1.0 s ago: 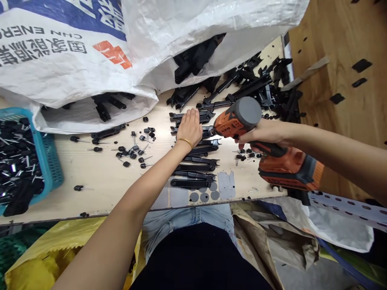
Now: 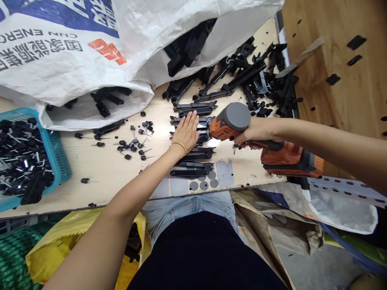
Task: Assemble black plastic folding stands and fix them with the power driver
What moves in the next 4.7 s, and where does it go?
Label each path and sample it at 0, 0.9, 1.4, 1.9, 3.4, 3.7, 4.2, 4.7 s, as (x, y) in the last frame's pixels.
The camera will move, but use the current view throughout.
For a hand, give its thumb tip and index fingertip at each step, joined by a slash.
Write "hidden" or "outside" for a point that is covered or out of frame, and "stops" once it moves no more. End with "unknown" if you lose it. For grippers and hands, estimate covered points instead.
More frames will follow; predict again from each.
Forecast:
orange and black power driver: hidden (259, 175) (250, 191) (312, 201) (325, 181) (323, 180) (283, 173) (283, 173)
bunch of folded black stands: (195, 141) (195, 141) (195, 141) (195, 141) (195, 141) (195, 141) (194, 140) (182, 148)
left hand: (199, 130)/(198, 115) (196, 153)/(197, 137) (195, 165)/(198, 149) (223, 187)/(228, 174) (226, 171)/(236, 166) (202, 177)/(207, 163) (183, 162)/(200, 177) (164, 151)/(178, 150)

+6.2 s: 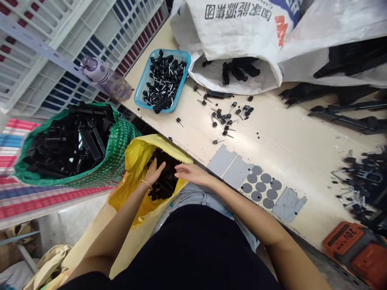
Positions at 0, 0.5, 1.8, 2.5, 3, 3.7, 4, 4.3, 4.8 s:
bunch of folded black stands: (163, 179) (172, 179) hidden hidden hidden hidden hidden hidden hidden
short black ball-end arm: hidden hidden hidden hidden (249, 165) (265, 174) (259, 174) (266, 173) (268, 174)
black plastic channel arm: hidden hidden hidden (362, 108) (289, 171) (273, 182) stops
left hand: (165, 161)/(162, 160) (230, 95)/(231, 91) (247, 98)/(252, 91) (246, 96)/(250, 89) (253, 165)/(259, 159) (267, 179)/(273, 172) (265, 176)/(267, 170) (269, 176)/(272, 171) (274, 179)/(278, 176)
right hand: (172, 176)/(171, 170) (292, 131)/(286, 130) (333, 63)/(357, 46) (328, 144)/(335, 126) (296, 188)/(297, 181) (270, 191)/(277, 176) stops

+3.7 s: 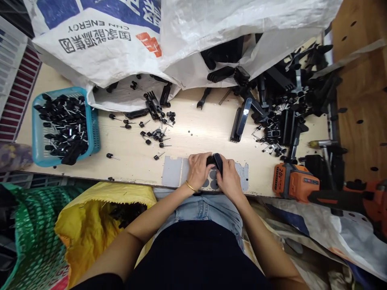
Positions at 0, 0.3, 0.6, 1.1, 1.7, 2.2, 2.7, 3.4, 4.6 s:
short black ball-end arm: (209, 160) (205, 162) (210, 158) (212, 158) (214, 158) (201, 153) (200, 152) (214, 198) (223, 212)
black plastic channel arm: (218, 162) (218, 165) (220, 163) (219, 163) (222, 164) (214, 164) (215, 161) (214, 167) (218, 180)
long black forked arm: hidden hidden hidden hidden hidden (258, 110) (299, 123) (256, 146) (246, 151)
left hand: (212, 163)/(212, 155) (209, 161)/(210, 155) (213, 160)/(214, 153) (217, 160)/(220, 155) (217, 157)/(222, 151) (204, 151)/(207, 145) (201, 152)/(204, 139) (217, 171)/(220, 163) (214, 186)/(216, 180)
right hand: (220, 171)/(219, 155) (218, 171)/(217, 155) (219, 170)/(218, 154) (219, 170)/(218, 154) (218, 171)/(219, 152) (257, 115)/(261, 110) (277, 140)/(279, 141) (234, 156)/(237, 159) (226, 161)/(230, 165)

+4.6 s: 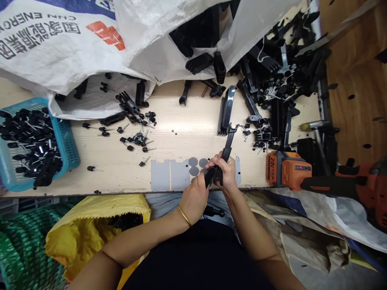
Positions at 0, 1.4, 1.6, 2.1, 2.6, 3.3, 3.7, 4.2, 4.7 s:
short black ball-end arm: (214, 212) (180, 171) (183, 176) (182, 175) (181, 173) (181, 172) (180, 171) (179, 165) (177, 160)
black plastic channel arm: (209, 177) (198, 153) (197, 155) (195, 152) (198, 154) (194, 149) (197, 151) (193, 147) (192, 148)
long black forked arm: (228, 147) (221, 152) (221, 152) (224, 150) (227, 152) (224, 154) (228, 151) (225, 153) (222, 153)
glossy black channel pieces: (226, 110) (227, 100) (233, 88) stops
left hand: (205, 184)/(206, 178) (195, 153)/(195, 150) (194, 159)/(196, 148) (199, 158)/(202, 146) (204, 160)/(202, 150) (204, 158)/(211, 146) (205, 158)/(208, 148) (201, 165)/(207, 153) (147, 158)/(150, 153)
right hand: (213, 158)/(217, 162) (215, 127)/(212, 127) (236, 124)/(233, 123) (209, 159)/(209, 145) (208, 161)/(207, 150) (231, 131)/(230, 123) (211, 159)/(209, 148) (242, 131)/(243, 124) (219, 151)/(215, 150)

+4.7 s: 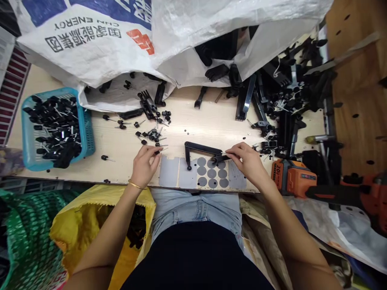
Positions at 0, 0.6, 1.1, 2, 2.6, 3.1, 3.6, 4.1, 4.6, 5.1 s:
short black ball-end arm: (188, 158) (186, 158) (187, 162) (189, 161) (188, 160) (187, 160) (187, 160) (191, 151) (190, 152) (203, 193)
black plastic channel arm: (203, 148) (201, 148) (205, 148) (204, 151) (203, 150) (203, 150) (196, 150) (199, 149) (197, 148) (216, 167)
long black forked arm: (233, 155) (234, 154) (238, 152) (239, 151) (239, 151) (237, 155) (234, 156) (233, 157) (231, 157) (249, 158)
left hand: (161, 153)/(164, 149) (181, 140)/(185, 141) (190, 148)/(192, 145) (188, 146)/(187, 142) (184, 146)/(183, 142) (190, 149)/(185, 146) (190, 162)/(180, 141) (194, 160)/(185, 143) (189, 160)/(183, 145) (210, 169)/(208, 166)
right hand: (229, 153)/(225, 153) (232, 152)/(220, 154) (222, 155)/(216, 148) (226, 159)/(221, 148) (226, 160)/(220, 147) (223, 161)/(217, 148) (196, 161)/(183, 148) (201, 153)/(188, 139) (200, 154)/(187, 142) (242, 158)/(236, 156)

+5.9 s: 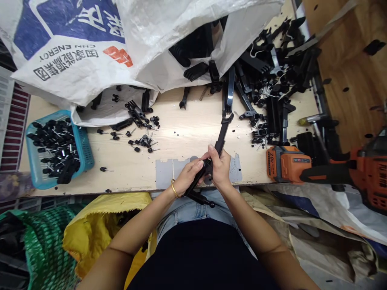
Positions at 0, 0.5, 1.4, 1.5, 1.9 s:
short black ball-end arm: (202, 200) (175, 168) (181, 170) (200, 175) (183, 131)
black plastic channel arm: (197, 179) (200, 156) (193, 171) (214, 177) (195, 134)
long black forked arm: (221, 138) (229, 136) (200, 170) (224, 174) (207, 135)
left hand: (205, 160)/(211, 157) (199, 161)/(197, 137) (194, 192)/(195, 154) (201, 187)/(197, 150) (212, 142)/(215, 131)
right hand: (209, 146)/(206, 157) (219, 136)/(213, 143) unknown

